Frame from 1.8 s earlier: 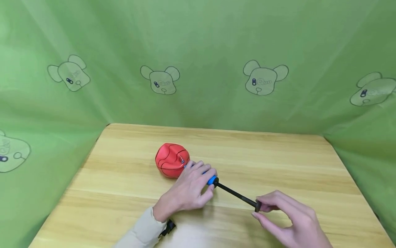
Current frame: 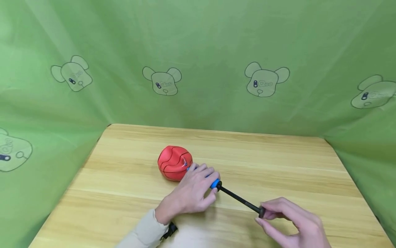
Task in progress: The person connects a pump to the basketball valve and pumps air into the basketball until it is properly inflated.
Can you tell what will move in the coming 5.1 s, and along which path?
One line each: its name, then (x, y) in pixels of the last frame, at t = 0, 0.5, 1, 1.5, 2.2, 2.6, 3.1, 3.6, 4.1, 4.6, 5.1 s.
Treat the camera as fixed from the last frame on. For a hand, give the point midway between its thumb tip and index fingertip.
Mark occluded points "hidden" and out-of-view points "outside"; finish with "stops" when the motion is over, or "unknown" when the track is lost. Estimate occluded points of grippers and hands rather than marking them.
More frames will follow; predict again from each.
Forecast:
right hand: (264, 210) (241, 197) (256, 205) (249, 201) (235, 194) (265, 209) (236, 195) (261, 206) (237, 194) (259, 206) (243, 198)

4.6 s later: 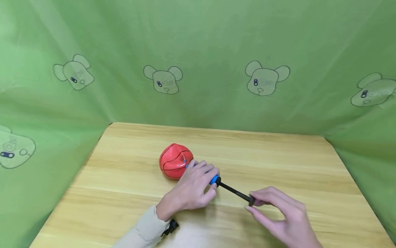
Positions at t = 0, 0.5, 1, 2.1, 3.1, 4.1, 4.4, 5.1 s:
right hand: (258, 202) (243, 195) (248, 197) (235, 189) (237, 192) (241, 194) (265, 203) (244, 194)

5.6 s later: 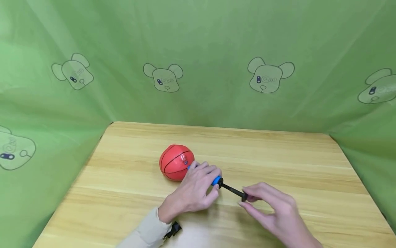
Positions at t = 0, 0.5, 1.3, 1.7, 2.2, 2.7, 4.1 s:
right hand: (252, 197) (254, 198) (245, 195) (260, 203) (246, 194) (246, 195) (250, 196)

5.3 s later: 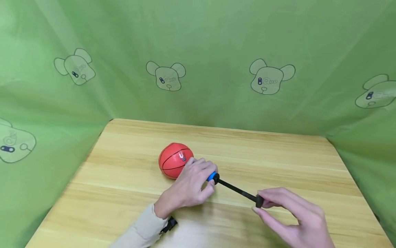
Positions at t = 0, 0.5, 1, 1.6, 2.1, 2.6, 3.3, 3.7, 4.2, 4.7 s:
right hand: (265, 202) (237, 188) (262, 203) (254, 199) (248, 195) (251, 198) (236, 188) (258, 202) (242, 192) (260, 203)

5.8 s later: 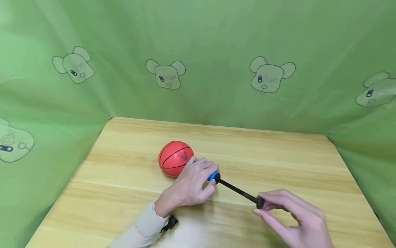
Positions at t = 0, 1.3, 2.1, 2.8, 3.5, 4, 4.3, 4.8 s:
left hand: (223, 180) (227, 184) (224, 181) (221, 179) (228, 185) (223, 181) (226, 183) (231, 181)
right hand: (266, 203) (244, 193) (256, 200) (261, 202) (242, 192) (264, 203) (243, 191) (241, 186)

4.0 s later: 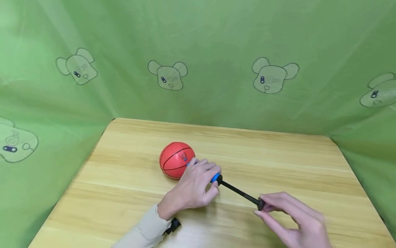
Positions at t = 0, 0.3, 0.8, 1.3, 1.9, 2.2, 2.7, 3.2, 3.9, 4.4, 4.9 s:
small red basketball: (178, 161) (178, 161) (178, 161) (186, 159) (188, 159) (187, 159) (188, 160) (189, 160) stops
blue hand pump with black plunger: (208, 174) (211, 178) (214, 177) (223, 175) (228, 176) (229, 174) (228, 175) (229, 171) (231, 175) stops
left hand: (225, 182) (227, 184) (233, 182) (210, 161) (212, 162) stops
right hand: (267, 206) (245, 193) (243, 188) (253, 185) (241, 179) (234, 173) (218, 168) (218, 166) (220, 169) stops

